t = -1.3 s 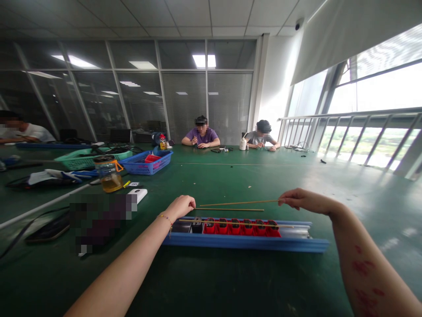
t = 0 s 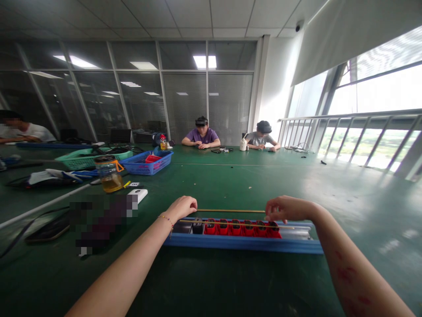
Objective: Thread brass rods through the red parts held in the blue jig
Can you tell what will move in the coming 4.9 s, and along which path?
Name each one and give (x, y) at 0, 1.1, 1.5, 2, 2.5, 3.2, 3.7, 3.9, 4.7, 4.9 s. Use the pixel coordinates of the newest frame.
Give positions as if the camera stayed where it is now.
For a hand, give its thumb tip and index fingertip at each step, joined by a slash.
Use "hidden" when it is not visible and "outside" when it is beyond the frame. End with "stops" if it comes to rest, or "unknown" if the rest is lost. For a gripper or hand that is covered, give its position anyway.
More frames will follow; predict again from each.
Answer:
thin brass rod: (229, 210) (229, 211) (226, 211) (226, 209) (226, 202) (230, 193) (234, 218) stops
thin brass rod: (232, 211) (232, 211) (226, 211) (226, 211) (226, 202) (230, 193) (234, 218) (235, 220) stops
thin brass rod: (229, 224) (233, 210) (226, 211) (227, 208) (226, 202) (230, 193) (233, 218) (234, 220) stops
left hand: (196, 210)/(196, 211) (200, 205)/(197, 209) (196, 211)/(197, 211) (190, 210)/(195, 211) (198, 198)/(200, 203) (199, 194)/(199, 200) (204, 213)/(194, 220) (202, 217)/(192, 224) (201, 222)/(191, 224) (201, 221)/(191, 223)
right hand: (269, 219)/(270, 220) (274, 212)/(270, 213) (257, 210)/(253, 211) (257, 214)/(250, 207) (254, 212)/(248, 200) (263, 193)/(267, 202) (271, 220)/(280, 225) (269, 223)/(277, 227) (270, 230)/(272, 223) (268, 224)/(273, 223)

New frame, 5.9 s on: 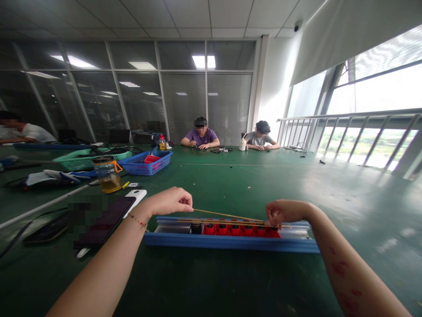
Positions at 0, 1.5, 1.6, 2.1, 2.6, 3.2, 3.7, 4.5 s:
thin brass rod: (231, 222) (232, 208) (236, 201) (232, 211) (231, 213) stops
thin brass rod: (230, 224) (230, 224) (230, 224) (230, 224) (230, 224) (230, 224) (225, 214) (228, 213)
right hand: (268, 226)/(272, 222) (278, 198)/(274, 204) (281, 195)/(278, 201) (264, 212)/(265, 214) (266, 214)/(259, 214) (275, 225)/(278, 223) (271, 203)/(271, 211) (256, 215)/(258, 214)

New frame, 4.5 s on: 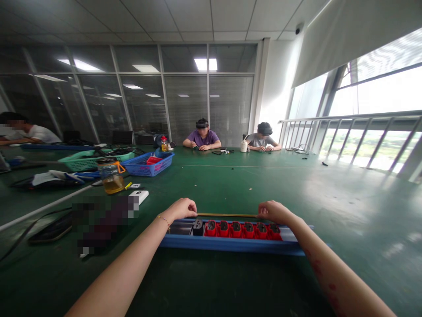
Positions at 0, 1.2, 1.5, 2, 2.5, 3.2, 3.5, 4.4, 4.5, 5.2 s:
thin brass rod: (229, 215) (231, 215) (231, 215) (231, 215) (230, 215) (229, 214) (229, 211) (234, 219) (234, 221) (233, 224)
thin brass rod: (231, 215) (231, 215) (231, 215) (231, 215) (230, 215) (229, 214) (229, 211) (234, 219) (235, 221) (234, 225)
thin brass rod: (230, 215) (231, 215) (231, 215) (231, 215) (230, 214) (229, 214) (229, 211) (234, 219) (234, 221) (233, 225)
left hand: (198, 216)/(196, 214) (197, 215)/(195, 214) (197, 215)/(196, 214) (197, 215)/(196, 214) (197, 215)/(196, 215) (191, 215)/(197, 215) (195, 208)/(195, 213) (198, 217)/(195, 219) (198, 219)/(193, 222) (197, 223)/(193, 222)
right hand: (258, 217)/(260, 216) (269, 218)/(274, 227) (266, 217)/(269, 225) (262, 216)/(261, 218) (262, 213)/(258, 212) (263, 219)/(256, 214) (262, 219)/(255, 212) (274, 225)/(280, 230) (274, 226)/(281, 231) (269, 227)/(275, 227)

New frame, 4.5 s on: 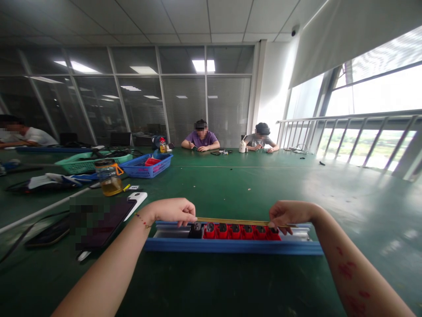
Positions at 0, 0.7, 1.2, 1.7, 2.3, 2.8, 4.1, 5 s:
thin brass rod: (232, 221) (231, 224) (231, 224) (231, 221) (228, 200) (226, 212) (225, 214) (228, 215)
left hand: (197, 220)/(192, 223) (196, 224)/(191, 223) (195, 222)/(193, 224) (195, 218)/(194, 219) (187, 190)/(187, 191) (190, 207)/(191, 208) (196, 219)/(193, 215) (191, 214)/(193, 214)
right hand: (272, 226)/(278, 231) (266, 226)/(273, 227) (267, 227)/(274, 227) (267, 228)/(275, 228) (268, 228)/(275, 228) (269, 227)/(274, 227) (260, 217)/(256, 216) (276, 232)/(272, 230)

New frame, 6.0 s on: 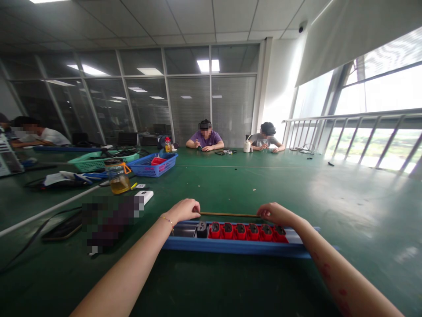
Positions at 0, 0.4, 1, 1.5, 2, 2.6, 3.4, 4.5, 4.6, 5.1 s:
thin brass rod: (231, 215) (231, 215) (230, 217) (230, 216) (237, 200) (239, 217) (237, 224) (233, 199) (229, 194) (230, 208)
thin brass rod: (231, 215) (231, 215) (230, 217) (230, 216) (237, 200) (239, 217) (237, 226) stops
thin brass rod: (231, 215) (231, 215) (230, 217) (230, 216) (237, 200) (238, 217) (237, 227) stops
left hand: (199, 215)/(199, 214) (193, 214)/(199, 215) (194, 215)/(201, 214) (195, 215)/(198, 216) (204, 201)/(207, 201) (205, 218)/(198, 223) (201, 227)/(198, 225) (186, 191)/(186, 189) (184, 189)/(184, 187) (196, 207)/(198, 208)
right hand: (264, 217)/(258, 218) (266, 219)/(259, 217) (267, 218)/(260, 219) (268, 221)/(261, 220) (271, 207)/(269, 205) (277, 220)/(281, 225) (274, 229)/(278, 227) (280, 229)/(285, 226) stops

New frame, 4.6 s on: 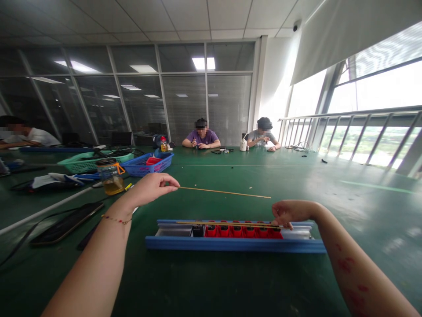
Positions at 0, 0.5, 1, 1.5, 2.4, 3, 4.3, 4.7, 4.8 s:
thin brass rod: (224, 192) (226, 207) (229, 210) (229, 211) (230, 211) (231, 211) (232, 211) (229, 211) (227, 208)
thin brass rod: (230, 224) (230, 223) (230, 209) (232, 208) (231, 212) stops
thin brass rod: (230, 225) (230, 225) (230, 225) (230, 225) (230, 224) (229, 197) (231, 214) stops
left hand: (178, 189)/(179, 187) (192, 206)/(194, 207) (194, 211)/(196, 212) (200, 207)/(195, 211) (195, 211)/(196, 212) (194, 210)/(197, 212) (195, 212)/(197, 213) (188, 213)/(195, 213) (187, 213)/(194, 213)
right hand: (275, 225)/(281, 223) (275, 225)/(279, 221) (271, 198)/(268, 202) (264, 206)/(264, 210) (278, 233)/(277, 225) (269, 198)/(266, 203) unknown

